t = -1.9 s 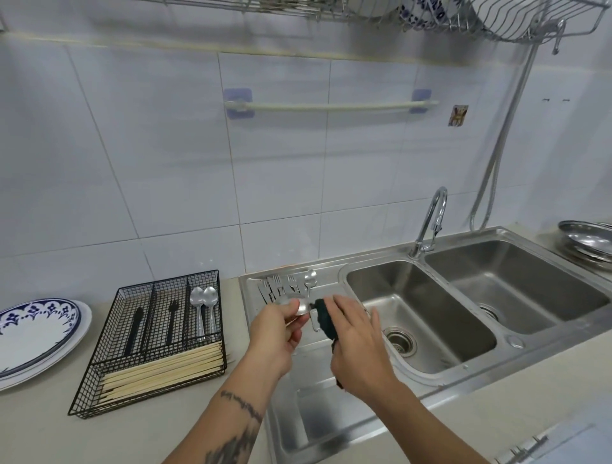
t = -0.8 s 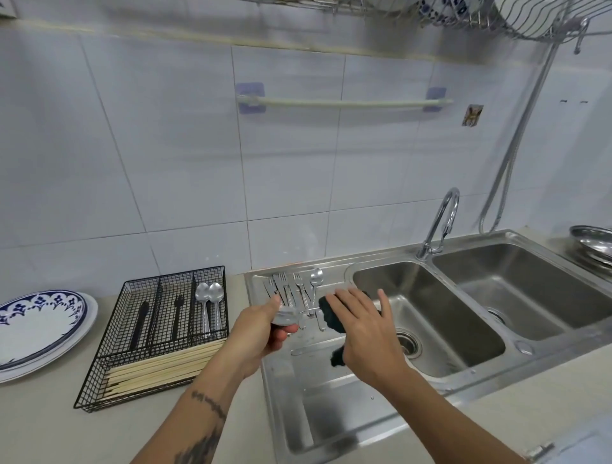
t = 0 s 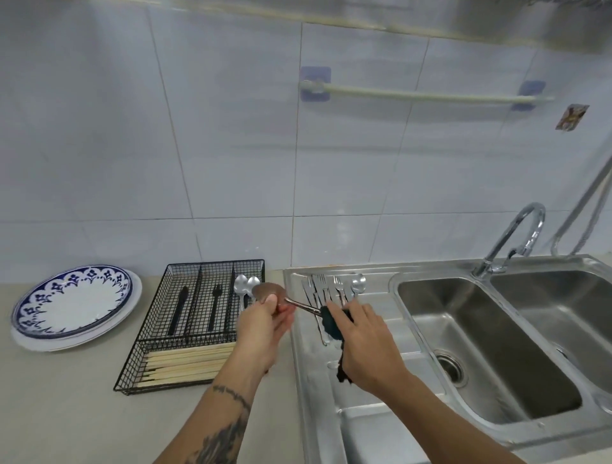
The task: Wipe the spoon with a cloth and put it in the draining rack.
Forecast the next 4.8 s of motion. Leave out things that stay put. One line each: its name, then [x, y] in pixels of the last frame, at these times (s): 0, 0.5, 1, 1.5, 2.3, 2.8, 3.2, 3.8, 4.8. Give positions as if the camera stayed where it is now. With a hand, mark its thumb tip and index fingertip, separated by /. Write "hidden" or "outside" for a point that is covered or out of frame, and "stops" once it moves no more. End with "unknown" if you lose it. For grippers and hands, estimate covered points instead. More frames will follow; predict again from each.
dark green cloth: [333, 328] [326, 329] [364, 328] [390, 342] [398, 315] [391, 347] [397, 374] [544, 399] [522, 386]
metal spoon: [295, 302] [243, 279] [245, 294] [246, 308] stops
metal spoon: [357, 293] [357, 293] [357, 293] [357, 293] [355, 308] [373, 318] [374, 355] [505, 402] [462, 389]
left hand: [277, 299]/[284, 298] [235, 252]/[237, 263] [281, 279]/[285, 274] [353, 312]/[351, 308] [338, 309]/[345, 314] [362, 310]/[359, 318] [353, 359]/[368, 352] [498, 403]/[513, 422] [457, 373]/[461, 367]
right hand: [346, 354]/[330, 307] [330, 328]/[317, 301] [370, 323]/[360, 296] [399, 340]/[392, 310] [405, 320]/[393, 289] [406, 356]/[389, 306] [410, 376]/[387, 344] [569, 424]/[549, 365] [534, 406]/[524, 349]

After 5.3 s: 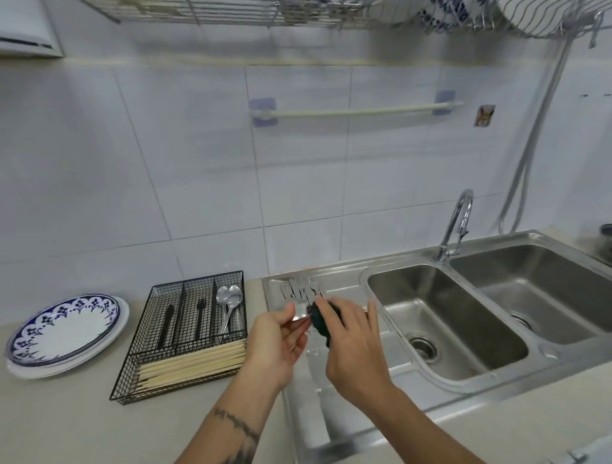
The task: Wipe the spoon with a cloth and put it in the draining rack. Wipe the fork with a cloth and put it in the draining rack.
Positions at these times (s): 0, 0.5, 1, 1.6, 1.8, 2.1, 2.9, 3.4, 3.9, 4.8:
dark green cloth: [321, 320] [318, 312] [317, 320] [294, 324] [296, 319] [319, 330] [321, 336] [322, 341] stops
metal spoon: [308, 313] [297, 310] [295, 299] [244, 310] [225, 299] [224, 298] [236, 306] stops
left hand: [295, 310]/[298, 305] [275, 292]/[283, 311] [272, 275]/[280, 295] [224, 303]/[231, 300] [214, 271]/[215, 277] [223, 281]/[224, 279] [299, 306]/[295, 304] [298, 305]/[293, 303] [297, 309]/[286, 301] [282, 303]/[283, 308]
right hand: [335, 350]/[320, 302] [333, 327]/[311, 296] [325, 342]/[307, 293] [300, 331]/[282, 296] [306, 332]/[289, 298] [330, 360]/[317, 323] [334, 347]/[321, 330] [331, 361]/[325, 336] [334, 363]/[325, 337] [337, 364]/[322, 339]

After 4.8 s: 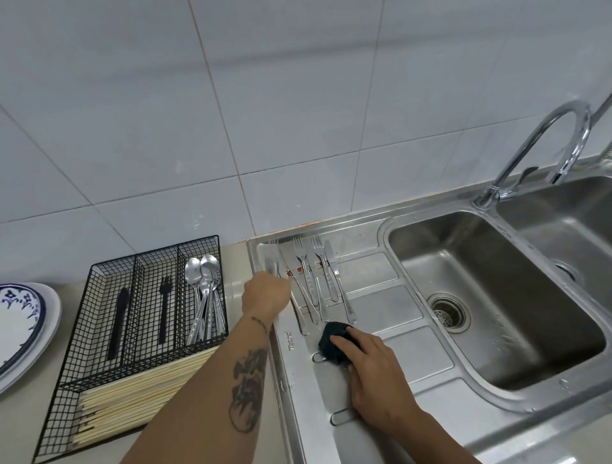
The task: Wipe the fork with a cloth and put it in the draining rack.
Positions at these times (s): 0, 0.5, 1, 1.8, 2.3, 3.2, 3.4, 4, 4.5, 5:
dark green cloth: [334, 342] [334, 301] [385, 338] [458, 324] [508, 340] [339, 355] [298, 375] [275, 347] [249, 340] [243, 340]
metal fork: [279, 276] [305, 314] [354, 356] [425, 359] [496, 359] [311, 366] [255, 361] [234, 345] [220, 339] [196, 343]
left hand: [276, 286]/[277, 292] [298, 319]/[308, 329] [352, 350]/[345, 353] [404, 360]/[417, 366] [494, 369]/[507, 375] [275, 371]/[283, 369] [226, 365]/[231, 366] [188, 344]/[194, 344] [195, 345]/[198, 339] [166, 348]/[178, 342]
right hand: [355, 374]/[333, 339] [360, 331]/[330, 294] [407, 367]/[389, 313] [492, 358]/[463, 300] [531, 348]/[505, 301] [370, 387]/[335, 329] [312, 392]/[288, 337] [300, 359]/[269, 316] [279, 398]/[231, 332] [277, 393]/[223, 336]

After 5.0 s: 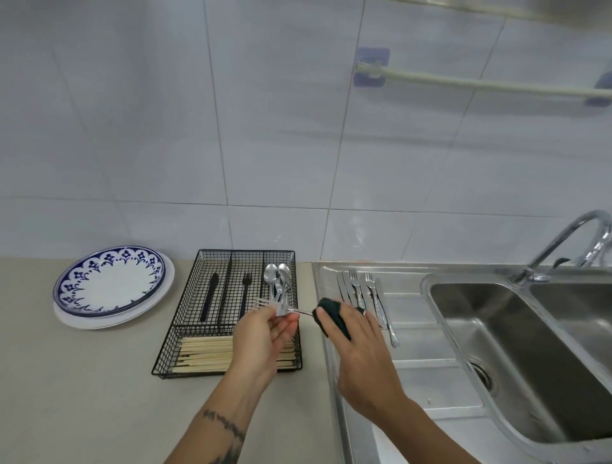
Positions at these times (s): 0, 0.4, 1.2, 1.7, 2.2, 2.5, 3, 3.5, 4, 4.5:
dark green cloth: [331, 317] [302, 321] [374, 332] [396, 339] [403, 342] [402, 347] [408, 321] [427, 339] [418, 339] [405, 355]
metal fork: [295, 311] [281, 311] [251, 283] [248, 302] stops
metal fork: [357, 292] [357, 292] [357, 292] [357, 292] [357, 292] [356, 289] [374, 316] [402, 328] [391, 347] [386, 352]
left hand: [279, 307]/[287, 305] [277, 313]/[280, 310] [252, 284]/[241, 271] [350, 293]/[353, 295] [361, 303]/[355, 302] [352, 299]/[353, 300] [368, 318]/[369, 324] [400, 325]/[394, 331] [378, 345]/[389, 359] [388, 364]/[392, 373]
right hand: [346, 365]/[321, 308] [313, 362]/[291, 311] [385, 349]/[370, 316] [406, 351]/[391, 319] [415, 354]/[399, 321] [414, 361]/[397, 326] [416, 342]/[405, 303] [448, 365]/[425, 317] [429, 377]/[420, 323] [418, 396]/[405, 339]

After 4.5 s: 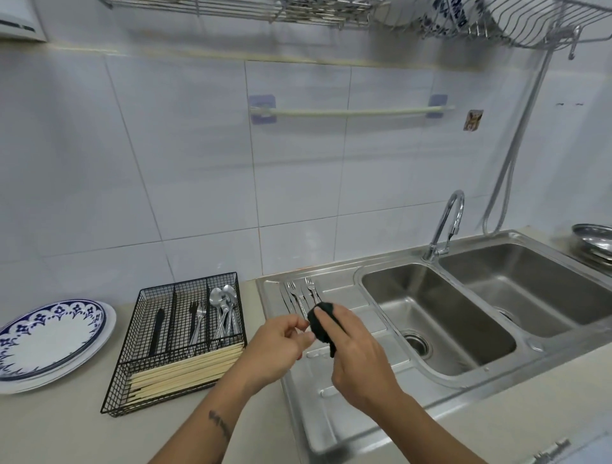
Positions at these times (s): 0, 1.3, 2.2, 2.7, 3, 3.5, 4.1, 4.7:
dark green cloth: [322, 323] [364, 340] [291, 350] [285, 346] [287, 340] [282, 336] [333, 329] [346, 339]
metal fork: [308, 325] [343, 334] [266, 338] [268, 337] [254, 335] [208, 331] [203, 328] [199, 326]
left hand: [310, 333]/[313, 339] [340, 331]/[347, 332] [269, 344]/[270, 331] [267, 333]/[270, 335] [244, 329]/[250, 334] [192, 314]/[203, 318] [219, 301]/[220, 291] [306, 301]/[298, 302]
right hand: [338, 353]/[319, 310] [382, 377]/[365, 326] [308, 372]/[285, 336] [304, 361]/[285, 331] [306, 369]/[285, 329] [292, 352]/[277, 323] [344, 339]/[327, 315] [359, 343]/[342, 320]

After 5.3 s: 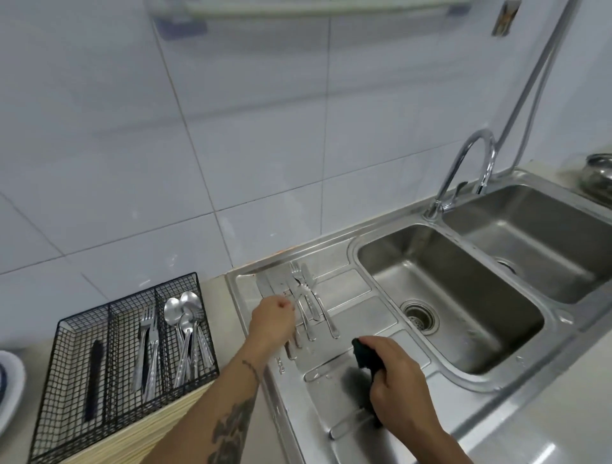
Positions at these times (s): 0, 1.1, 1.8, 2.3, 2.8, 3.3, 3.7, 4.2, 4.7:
dark green cloth: [366, 360] [390, 411] [357, 452] [370, 440] [314, 431] [375, 425] [314, 432] [258, 402] [236, 376]
metal fork: [290, 299] [332, 419] [331, 463] [310, 450] [288, 438] [312, 458] [281, 438] [222, 401] [138, 360]
left hand: [286, 306]/[294, 313] [295, 438]/[329, 438] outside [283, 417]/[286, 417] [274, 428]/[278, 428] [277, 446]/[282, 438] [260, 423]/[269, 422] [210, 406]/[216, 396] [115, 349]/[125, 347]
right hand: [387, 378]/[356, 339] [427, 447]/[396, 381] outside/[356, 412] outside/[367, 392] outside/[312, 413] [408, 454]/[367, 391] outside/[315, 409] [272, 458]/[248, 383] [251, 380]/[222, 344]

